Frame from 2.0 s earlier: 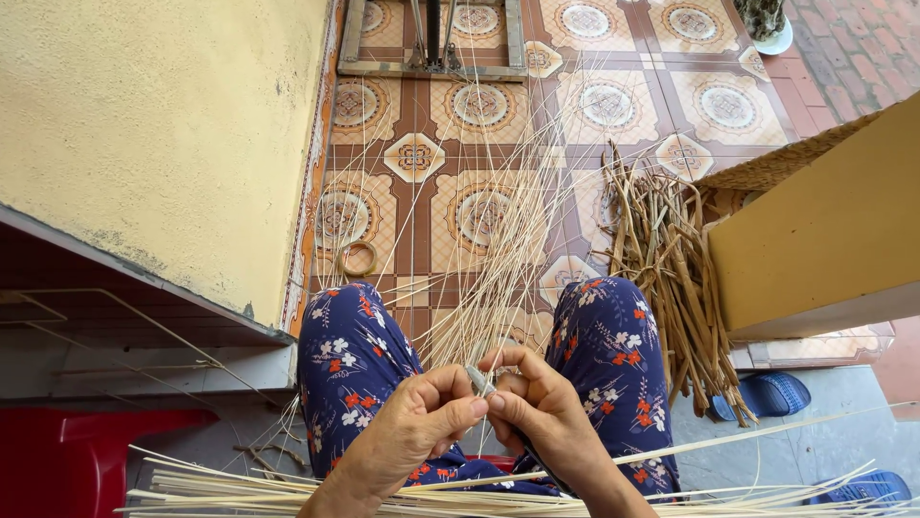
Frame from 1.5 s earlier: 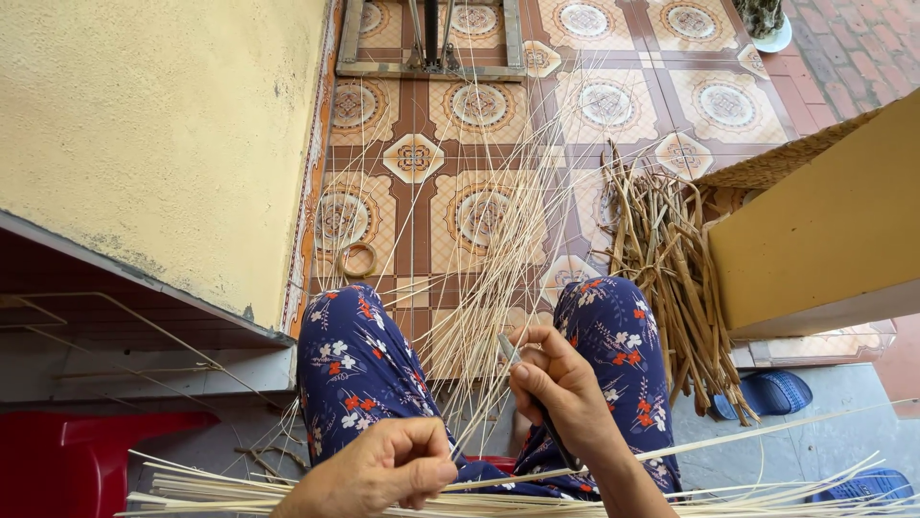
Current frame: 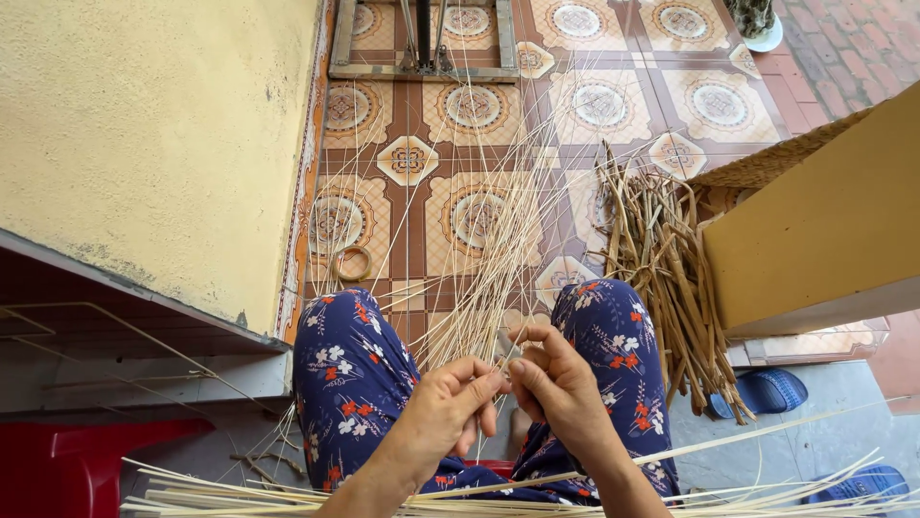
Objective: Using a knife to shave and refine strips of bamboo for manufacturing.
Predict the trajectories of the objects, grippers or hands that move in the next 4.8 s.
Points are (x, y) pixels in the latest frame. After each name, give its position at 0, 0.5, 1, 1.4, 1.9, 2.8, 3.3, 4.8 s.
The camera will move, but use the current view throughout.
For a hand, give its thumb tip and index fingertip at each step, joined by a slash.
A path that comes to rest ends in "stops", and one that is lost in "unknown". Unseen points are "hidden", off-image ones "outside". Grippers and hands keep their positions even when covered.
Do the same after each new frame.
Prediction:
small knife with black handle: (529, 386) (546, 381) (520, 387) (531, 375) (526, 379) (535, 368) (579, 345) (520, 405)
long thin bamboo strip: (502, 367) (482, 384) (493, 366) (486, 373) (470, 388) (507, 349) (496, 362) (423, 273)
left hand: (493, 377)/(505, 394) (425, 450)/(434, 463) (478, 371)/(487, 386) (457, 402)/(460, 417) (411, 444)/(411, 449) (492, 373)/(499, 344) (427, 434)/(440, 392) (437, 267)/(448, 262)
right hand: (518, 360)/(511, 338) (532, 347)/(526, 329) (505, 368)/(498, 339) (516, 353)/(510, 337) (515, 351)/(507, 338) (520, 345)/(515, 330) (561, 319)/(553, 312) (499, 344)/(492, 329)

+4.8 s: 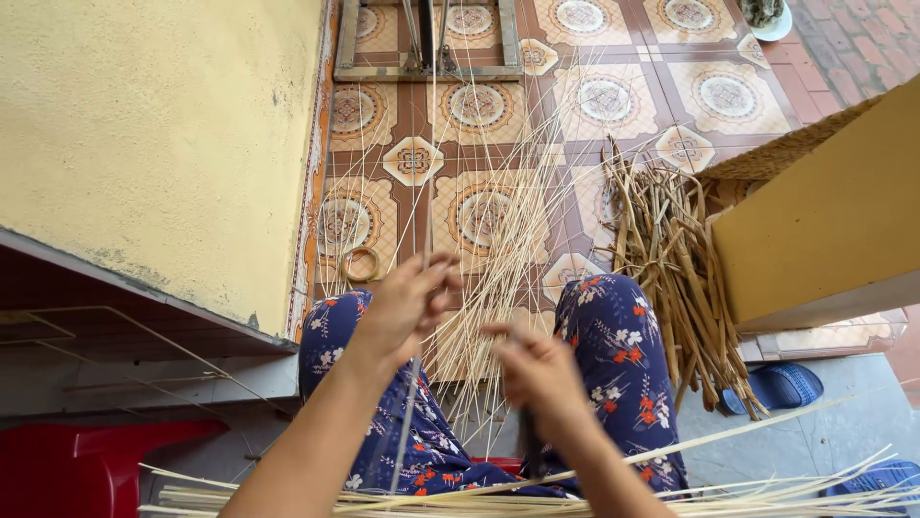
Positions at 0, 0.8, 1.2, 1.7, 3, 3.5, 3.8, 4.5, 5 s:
small knife with black handle: (525, 403) (514, 399) (637, 240) (469, 430) (537, 364) (530, 408) (527, 430) stops
long thin bamboo strip: (427, 273) (477, 269) (454, 271) (466, 278) (446, 346) (468, 360) (477, 363) (489, 376) (486, 375)
left hand: (441, 267)/(452, 262) (492, 254)/(504, 247) (458, 267)/(470, 257) (472, 224)/(477, 214) (458, 353)/(465, 324) (481, 381)/(467, 323) (481, 389)/(472, 325) (489, 395)/(484, 339) (488, 394)/(475, 348)
right hand: (504, 343)/(496, 328) (508, 342)/(500, 350) (644, 185)/(633, 189) (437, 402)/(428, 407) (534, 318)/(517, 325) (520, 396)/(518, 333) (520, 389)/(515, 320) (524, 396)/(509, 350) (519, 399)/(507, 356)

